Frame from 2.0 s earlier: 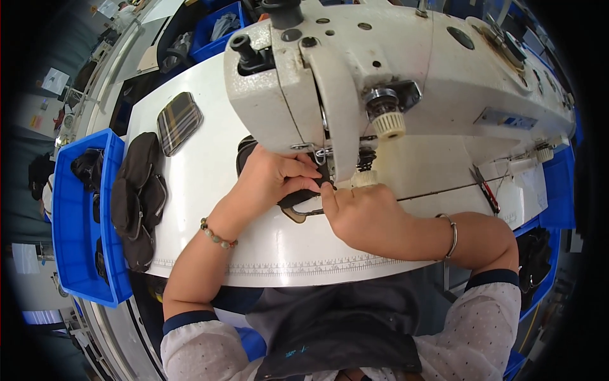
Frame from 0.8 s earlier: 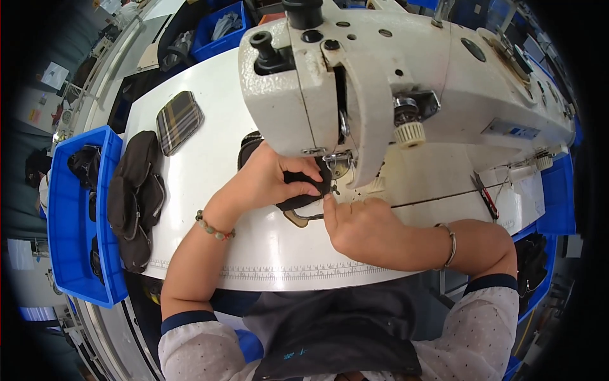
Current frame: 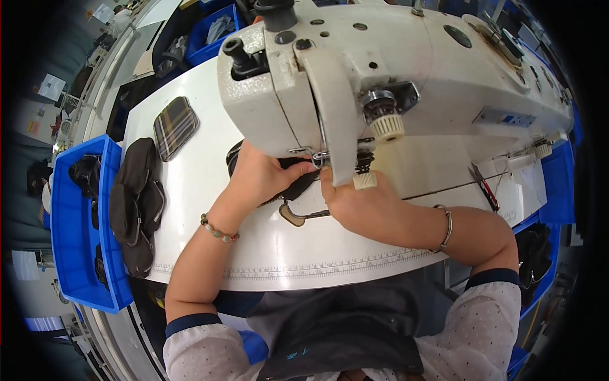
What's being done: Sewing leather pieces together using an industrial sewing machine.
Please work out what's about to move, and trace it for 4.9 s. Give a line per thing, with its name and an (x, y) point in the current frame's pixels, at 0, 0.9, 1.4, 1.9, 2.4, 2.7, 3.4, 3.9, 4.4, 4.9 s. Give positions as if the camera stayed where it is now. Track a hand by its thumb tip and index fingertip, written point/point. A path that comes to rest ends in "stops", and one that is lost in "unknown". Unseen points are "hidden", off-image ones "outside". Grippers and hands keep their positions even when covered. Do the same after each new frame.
dark leather zippered pouch: (276, 171) (284, 201) (287, 208) (293, 205) (293, 194) (296, 187) (298, 185) (300, 178) (270, 174) (270, 172)
left hand: (309, 176)/(308, 155) (303, 164)/(295, 151) (309, 165)/(288, 168) (299, 188)/(287, 164) (294, 211)/(314, 196) (298, 210)/(310, 203) (302, 217)/(317, 209) (294, 187)/(308, 175) (254, 157)/(262, 154) (271, 193)/(278, 180)
right hand: (345, 197)/(332, 172) (335, 210)/(320, 185) (331, 231)/(333, 228) (337, 228)/(340, 227) (339, 229)/(330, 211) (335, 245)/(322, 223) (337, 246)/(339, 237) (320, 224)/(323, 219) (302, 209)/(309, 204) (294, 212)/(301, 205)

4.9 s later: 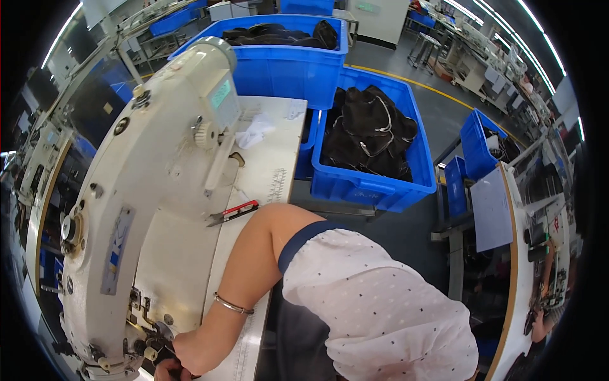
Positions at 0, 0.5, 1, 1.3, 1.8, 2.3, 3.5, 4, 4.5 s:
left hand: (182, 368)/(174, 360) (186, 364)/(179, 352) (195, 361)/(188, 349) (194, 358)/(189, 347) (173, 350)/(169, 344) (183, 366)/(181, 359) (196, 357)/(183, 340) (191, 369)/(173, 352) (187, 365)/(175, 351)
right hand: (206, 360)/(204, 352) (218, 350)/(203, 347) unknown

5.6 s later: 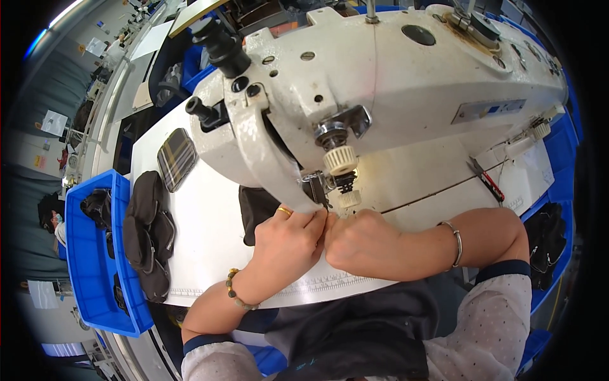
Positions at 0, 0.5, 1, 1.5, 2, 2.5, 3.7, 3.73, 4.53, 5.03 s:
dark leather zippered pouch: (267, 209) (276, 201) (276, 202) (275, 205) (274, 207) (277, 208) (278, 208) (278, 208) (295, 220) (288, 225)
left hand: (316, 230)/(323, 213) (297, 208)/(292, 199) (284, 212)/(292, 195) (287, 216)/(293, 209) (293, 220)/(306, 205) (310, 227)/(318, 211) (308, 210)/(316, 188) (308, 209)/(316, 189) (301, 205)/(314, 187) (300, 191)/(300, 182)
right hand: (345, 241)/(348, 236) (339, 228)/(338, 219) (341, 226)/(325, 204) (329, 220)/(328, 212) (332, 232)/(332, 225) (336, 246)/(334, 235) (335, 229)/(338, 226) (335, 228)/(339, 225) (337, 221)/(339, 219) (334, 225)/(317, 208)

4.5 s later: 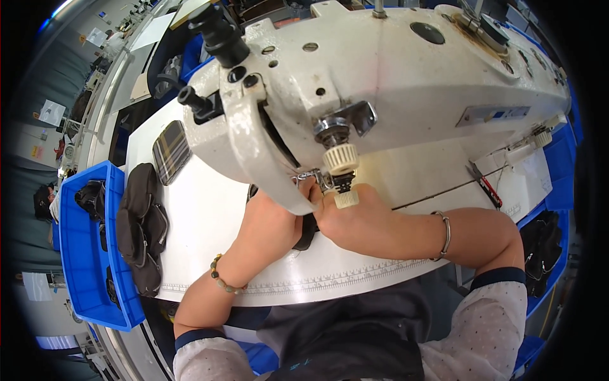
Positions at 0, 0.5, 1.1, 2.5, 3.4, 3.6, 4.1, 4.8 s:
dark leather zippered pouch: (290, 217) (283, 222) (289, 223) (293, 221) (282, 226) (280, 216) (264, 199) (406, 272)
left hand: (298, 203)/(311, 185) (297, 188)/(297, 179) (298, 195)/(299, 189) (290, 203)/(290, 188) (270, 181)/(258, 166) (264, 177)/(253, 162) (235, 158)/(232, 146) (294, 219)/(298, 203)
right hand: (333, 220)/(335, 218) (330, 224)/(313, 205) (330, 224)/(331, 216) (334, 229)/(338, 226) (328, 226)/(319, 210) (327, 221)/(315, 203) (302, 208)/(301, 198) (405, 276)/(432, 222)

